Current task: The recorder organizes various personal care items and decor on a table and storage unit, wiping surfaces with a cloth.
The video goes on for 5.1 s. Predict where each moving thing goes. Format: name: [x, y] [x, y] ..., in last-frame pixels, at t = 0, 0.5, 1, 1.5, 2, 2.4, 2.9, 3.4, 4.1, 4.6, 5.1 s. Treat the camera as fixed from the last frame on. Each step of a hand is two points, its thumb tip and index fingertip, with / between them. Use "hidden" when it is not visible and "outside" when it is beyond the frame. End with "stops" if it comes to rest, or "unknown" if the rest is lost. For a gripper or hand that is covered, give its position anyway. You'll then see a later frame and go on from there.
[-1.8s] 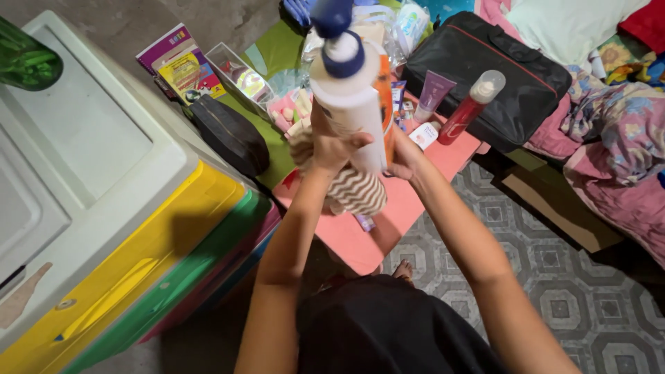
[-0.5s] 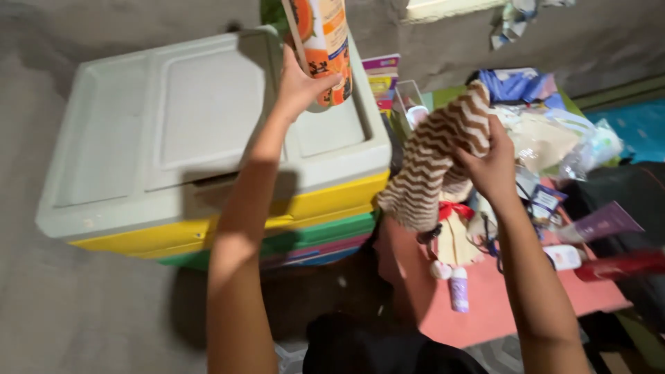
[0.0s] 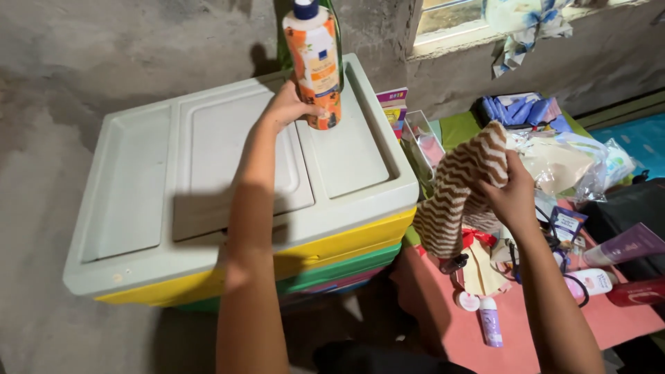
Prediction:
orange and white pump lotion bottle: [315, 66] [313, 64] [328, 105] stops
brown and white zigzag cloth: [462, 187] [466, 192] [562, 195] outside outside outside outside [624, 232] [611, 245] outside [551, 244]
red spray bottle with clear cap: [639, 292] [639, 292] [639, 292] [639, 292] [639, 292] [658, 281] outside [601, 210] [576, 160] [625, 226] [576, 169]
left hand: [326, 115]/[319, 76] [319, 108]/[306, 64] [309, 91]/[288, 43] [581, 183]/[610, 152] [593, 276]/[605, 256] [662, 299]/[661, 270] outside [600, 201]/[597, 183] [579, 187]/[564, 171] [619, 231]/[616, 213] [587, 203]/[555, 167]
right hand: [478, 178]/[490, 156] [480, 185]/[492, 163] [596, 205]/[624, 177] outside outside outside outside [588, 254]/[605, 233] [575, 263]/[606, 243] outside [598, 232]/[577, 220]

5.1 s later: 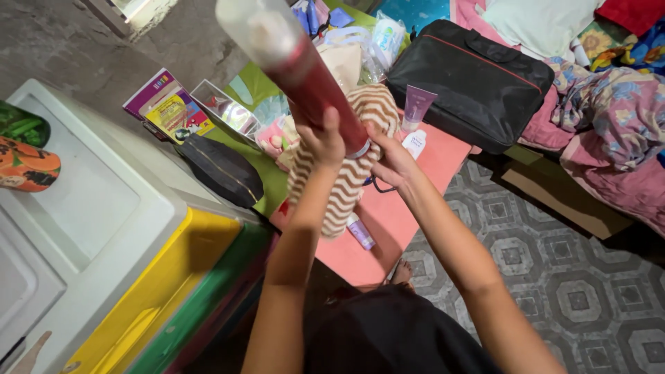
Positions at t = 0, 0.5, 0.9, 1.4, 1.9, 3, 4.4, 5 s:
brown and white zigzag cloth: [348, 156] [357, 132] [334, 109] [279, 156] [272, 143] [332, 97] [514, 128] [447, 106]
red spray bottle with clear cap: [306, 83] [295, 88] [257, 78] [107, 87] [15, 98] [54, 115] stops
lilac tube with pale cap: [416, 107] [416, 107] [416, 107] [416, 107] [416, 107] hidden [418, 96] [408, 120]
left hand: [333, 112]/[301, 86] [319, 116]/[293, 93] [295, 106]/[264, 107] [165, 133]/[92, 120] [88, 119]/[11, 125] [139, 96]/[117, 97] [420, 87]/[416, 82] [388, 81]/[390, 79]
right hand: [371, 123]/[356, 120] [352, 143]/[353, 123] [318, 167]/[324, 123] [286, 156]/[279, 126] [281, 147]/[270, 120] [351, 114]/[341, 78] [512, 138]/[520, 119] [427, 115]/[426, 107]

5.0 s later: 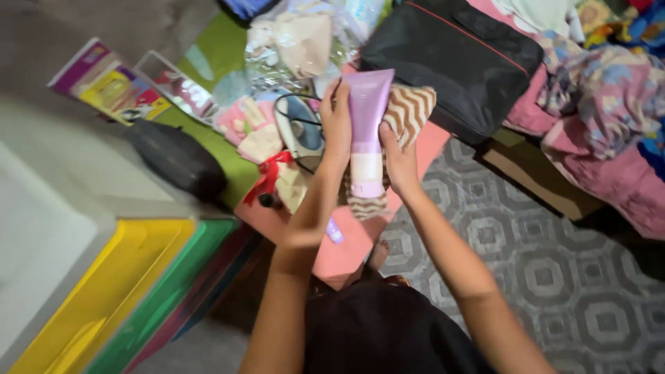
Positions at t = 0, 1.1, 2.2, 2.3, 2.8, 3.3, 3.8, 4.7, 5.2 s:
brown and white zigzag cloth: [405, 119] [325, 83] [327, 95] [324, 125] [311, 132] [272, 124] [276, 115] [436, 94] [443, 136]
lilac tube with pale cap: [367, 127] [288, 139] [261, 93] [238, 96] [318, 161] outside outside outside outside
left hand: [341, 85]/[345, 80] [263, 110]/[276, 92] [291, 116]/[274, 94] [276, 114]/[252, 92] [334, 171]/[297, 131] [12, 132]/outside outside [314, 87]/[308, 62] [358, 112]/[338, 95]
right hand: [381, 130]/[382, 118] [323, 125]/[317, 110] [329, 135]/[330, 113] [322, 153]/[319, 133] [332, 131]/[326, 117] [270, 114]/[264, 93] [278, 105]/[274, 81] [440, 89]/[449, 69] [442, 142]/[447, 130]

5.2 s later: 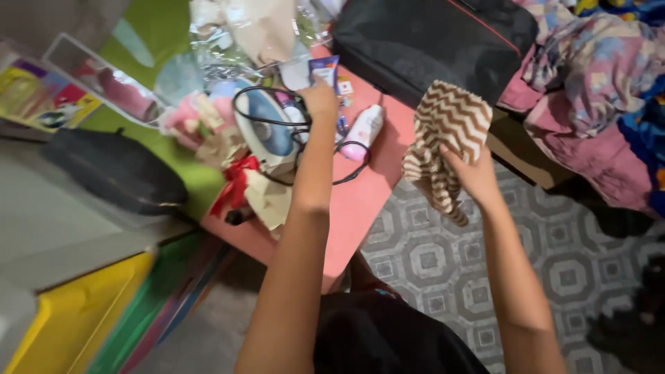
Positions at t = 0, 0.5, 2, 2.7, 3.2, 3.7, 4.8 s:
brown and white zigzag cloth: [445, 140] [449, 141] [347, 88] [318, 117] [262, 177] [338, 96] [141, 271]
dark purple Juice Skin tube: [323, 76] [323, 49] [298, 148] [299, 176] [281, 52] [230, 117] outside
left hand: [340, 98]/[315, 77] [351, 65]/[305, 48] [279, 157]/[281, 119] [291, 126]/[308, 117] [283, 117]/[297, 105] [240, 113]/[257, 82] outside
right hand: [444, 148]/[449, 132] [449, 149]/[451, 132] [336, 77]/[339, 54] [288, 185]/[290, 134] [275, 233]/[260, 187] [360, 64]/[333, 58] [105, 265]/[63, 232]

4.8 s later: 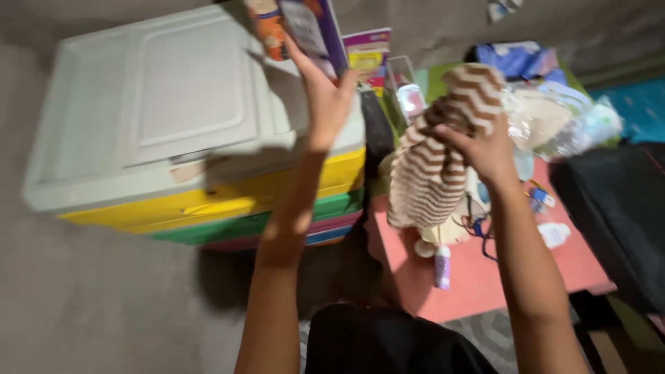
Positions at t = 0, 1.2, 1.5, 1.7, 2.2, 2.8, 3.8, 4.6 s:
brown and white zigzag cloth: [442, 151] [436, 149] [436, 152] [440, 152] [441, 154] [446, 156] [469, 157] [630, 222]
lilac tube with pale cap: [307, 14] [307, 14] [308, 19] [305, 15] [301, 15] [301, 10] [312, 30] [312, 30]
dark purple Juice Skin tube: [314, 33] [271, 21] [267, 21] [267, 21] [267, 21] [267, 21] [271, 20] hidden
left hand: [354, 65]/[288, 33] [304, 59]/[278, 55] [320, 61]/[309, 62] [323, 53]/[311, 60] [309, 53]/[304, 58] [325, 45]/[306, 53] [278, 52]/[266, 37] [522, 141]/[535, 118]
right hand: [437, 133]/[446, 106] [436, 136]/[446, 110] [437, 138]/[448, 112] [440, 140]/[451, 114] [443, 141]/[455, 115] [449, 143]/[460, 119] [474, 144]/[487, 119] [629, 207]/outside

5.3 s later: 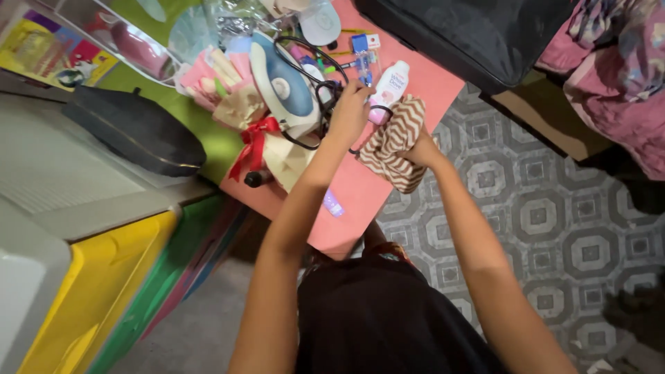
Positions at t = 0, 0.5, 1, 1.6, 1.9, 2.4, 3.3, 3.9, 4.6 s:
brown and white zigzag cloth: [396, 145] [401, 143] [445, 102] [378, 114] [398, 60] [311, 156] [282, 177] [218, 154] [364, 98]
white and pink White Dove bottle: [388, 91] [390, 90] [366, 78] [337, 98] [337, 146] [304, 69] [136, 197] outside outside
left hand: [369, 107]/[373, 91] [391, 105]/[374, 92] [369, 88]/[354, 60] [352, 115]/[336, 71] [342, 123]/[340, 91] [297, 83]/[303, 72] [200, 189]/[77, 181] outside outside
right hand: [396, 157]/[402, 122] [401, 155]/[406, 132] [425, 141]/[437, 115] [365, 111]/[383, 86] [369, 97]/[381, 68] [328, 133]/[337, 101] [235, 139]/[222, 128] [209, 154]/[190, 134] [349, 86]/[342, 57]

